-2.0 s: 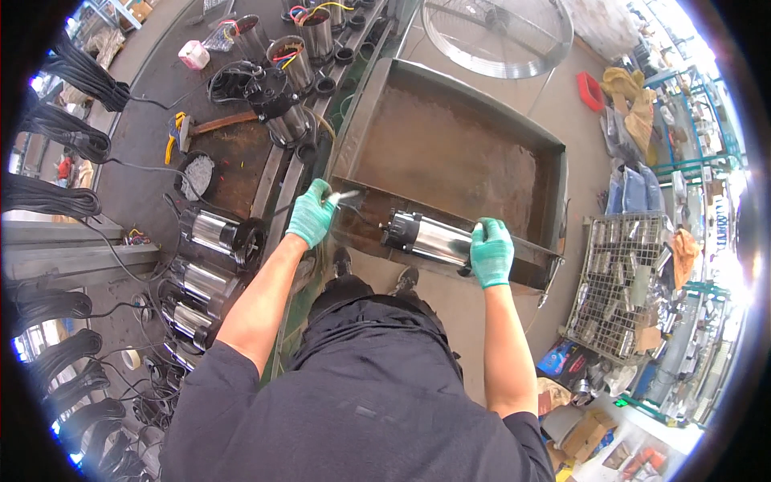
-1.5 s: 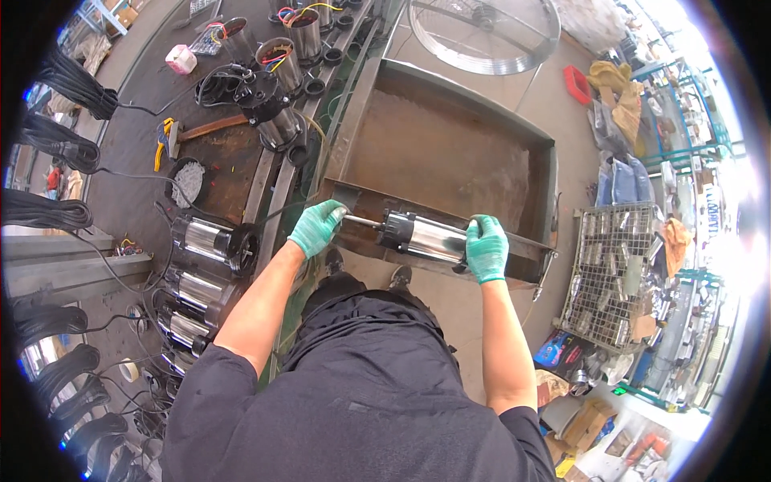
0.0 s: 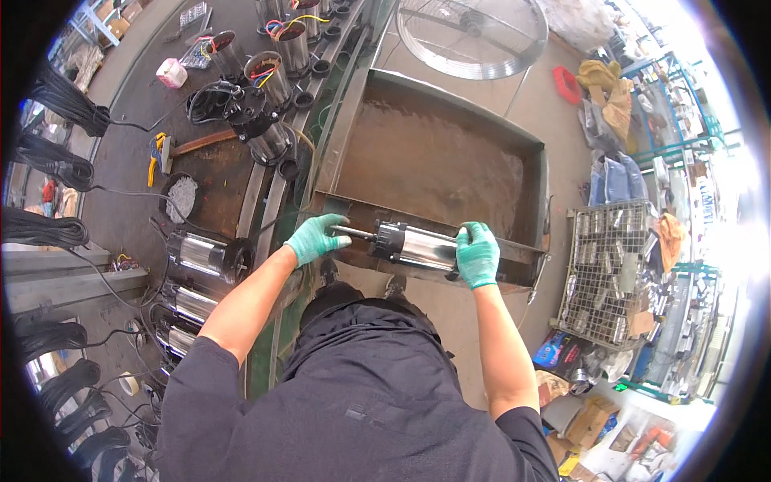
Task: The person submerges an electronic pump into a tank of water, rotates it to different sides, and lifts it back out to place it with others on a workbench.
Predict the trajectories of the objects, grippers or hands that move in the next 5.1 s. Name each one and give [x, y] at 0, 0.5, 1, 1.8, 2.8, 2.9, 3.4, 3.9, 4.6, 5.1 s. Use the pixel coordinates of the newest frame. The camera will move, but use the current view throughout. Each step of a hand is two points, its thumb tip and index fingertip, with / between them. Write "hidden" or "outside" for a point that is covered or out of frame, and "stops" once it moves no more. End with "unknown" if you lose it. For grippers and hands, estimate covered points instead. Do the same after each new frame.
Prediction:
thin metal air-fitting tube: [352, 231] [355, 232] [348, 229] [354, 228] [345, 227] [342, 224] [339, 223] [329, 222] [354, 225] [354, 225]
metal air inflator nozzle with hose: [537, 278] [537, 278] [537, 278] [537, 278] [537, 278] [537, 278] [537, 278] [537, 278] [466, 249] [331, 258]
left hand: [347, 239]/[348, 219] [342, 231]/[346, 224] [341, 232]/[341, 223] [338, 217]/[345, 215] [333, 220]/[332, 229] [334, 230]/[333, 218] [327, 233]/[316, 222] [315, 229]/[306, 206] [417, 252]/[409, 215] [306, 207]/[316, 222]
right hand: [465, 229]/[465, 228] [460, 228]/[461, 227] [456, 229]/[457, 227] [454, 228]/[456, 226] [451, 227]/[453, 227] [452, 227]/[453, 227] [448, 225]/[449, 226] [500, 234]/[508, 228] [441, 279]/[445, 274] [397, 272]/[403, 249]

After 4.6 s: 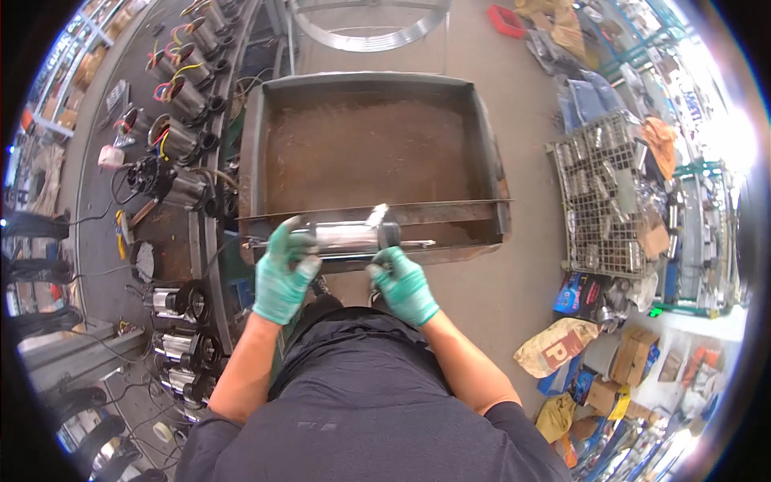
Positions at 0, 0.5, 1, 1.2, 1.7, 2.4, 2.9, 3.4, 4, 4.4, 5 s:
steel and black cylindrical pump: [345, 237] [345, 237] [346, 242] [344, 243] [342, 240] [350, 240] [350, 240] [335, 240] [384, 179] [378, 171] [352, 171]
thin metal air-fitting tube: [255, 245] [255, 245] [255, 245] [255, 245] [255, 245] [255, 245] [255, 245] [255, 245] [291, 174] [324, 173] [302, 178]
metal air inflator nozzle with hose: [379, 231] [253, 280] [243, 274] [241, 271] [242, 272] [382, 239] [501, 223] [494, 233] stops
left hand: [315, 253]/[300, 219] [228, 240]/[239, 251] [247, 232]/[251, 243] [249, 233]/[253, 244] [253, 233]/[256, 243] [345, 209]/[350, 197] [246, 275]/[244, 268] [236, 254]/[230, 241] [239, 253]/[239, 250] [296, 194]/[286, 201] [289, 193]/[282, 206]
right hand: [369, 269]/[375, 262] [310, 277]/[311, 252] [373, 221]/[375, 214] [373, 219]/[374, 213] [373, 219]/[374, 211] [390, 274]/[398, 257] [496, 242]/[507, 241] [379, 238]/[383, 222] [459, 168]/[450, 168] [413, 158]/[416, 151] [386, 162]/[388, 147]

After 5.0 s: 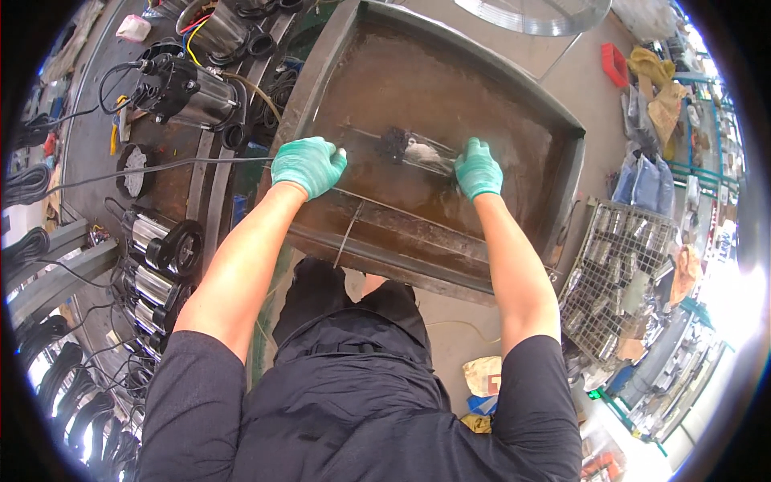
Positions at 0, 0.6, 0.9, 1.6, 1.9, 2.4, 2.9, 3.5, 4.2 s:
left hand: [342, 150]/[326, 159] [334, 146]/[317, 152] [328, 144]/[312, 154] stops
right hand: [462, 160]/[472, 144] [540, 223]/[541, 220] stops

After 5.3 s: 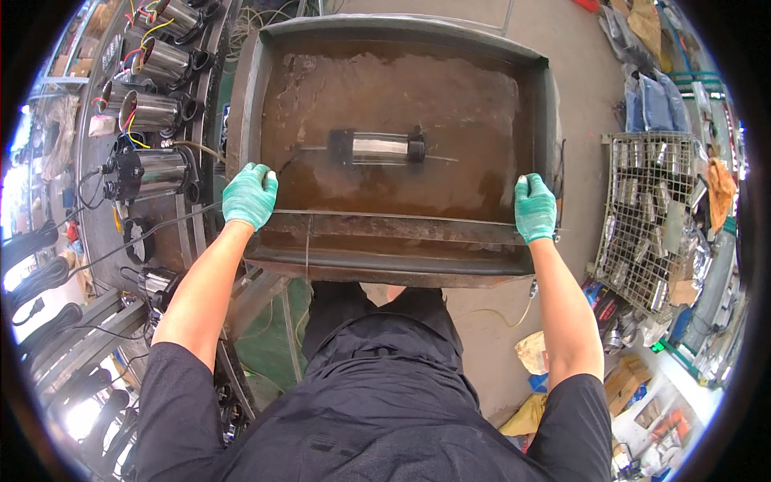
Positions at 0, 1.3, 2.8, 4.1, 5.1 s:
steel and black cylindrical pump: [378, 148] [400, 162] [366, 174] [358, 163] [355, 159]
left hand: [272, 172]/[267, 175] [387, 155]/[376, 150] [355, 178]/[338, 178] [347, 172]/[329, 174] [344, 165]/[328, 168]
right hand: [523, 177]/[526, 181] [516, 172]/[516, 179] [517, 180]/[521, 182] [492, 220]/[505, 199] [508, 189]/[525, 178]

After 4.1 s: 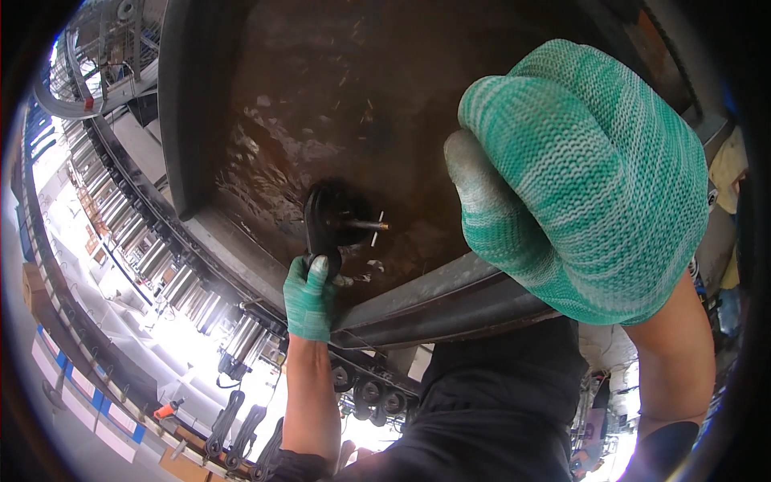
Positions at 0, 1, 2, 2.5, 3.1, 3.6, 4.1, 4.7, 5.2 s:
steel and black cylindrical pump: [335, 217] [331, 214] [329, 201] [326, 203] [317, 191] [316, 191] [325, 193] [327, 201] [331, 206]
left hand: [323, 256]/[324, 255] [317, 249]/[320, 248] [303, 232]/[308, 230] [282, 209]/[294, 222] [272, 184]/[283, 200] [270, 183]/[281, 201] [293, 211]/[300, 218] [307, 236]/[307, 239] [313, 240]/[312, 242]
right hand: [529, 187]/[516, 123] [467, 154]/[459, 98] [465, 154]/[461, 108] [461, 153]/[461, 108] [459, 153]/[463, 111] [455, 150]/[458, 111] [469, 153]/[474, 118] [476, 154]/[480, 122] [477, 149]/[485, 123]

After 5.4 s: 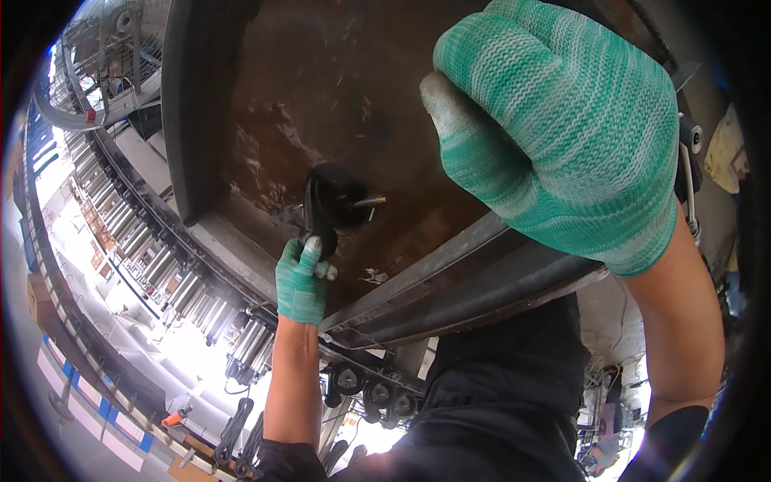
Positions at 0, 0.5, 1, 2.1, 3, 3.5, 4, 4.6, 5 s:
steel and black cylindrical pump: [335, 200] [324, 216] [256, 346] [394, 322] [415, 266] [405, 282] [411, 275] [410, 271] [407, 294]
thin metal air-fitting tube: hidden hidden [218, 365] hidden [365, 294] [362, 297] [366, 290] [362, 298] [364, 302]
left hand: [316, 237]/[316, 239] [298, 243]/[305, 247] [266, 375]/[277, 362] [338, 350]/[319, 343] [347, 301]/[350, 293] [335, 296]/[351, 298] [345, 294]/[360, 290] [341, 301]/[356, 298] [348, 311]/[352, 299]
right hand: [464, 118]/[468, 90] [455, 82]/[456, 57] [374, 386]/[313, 374] [495, 268]/[494, 244] [517, 221]/[485, 185] [486, 239]/[485, 240] [506, 272]/[521, 248] [503, 221]/[521, 229] [507, 270]/[494, 267]

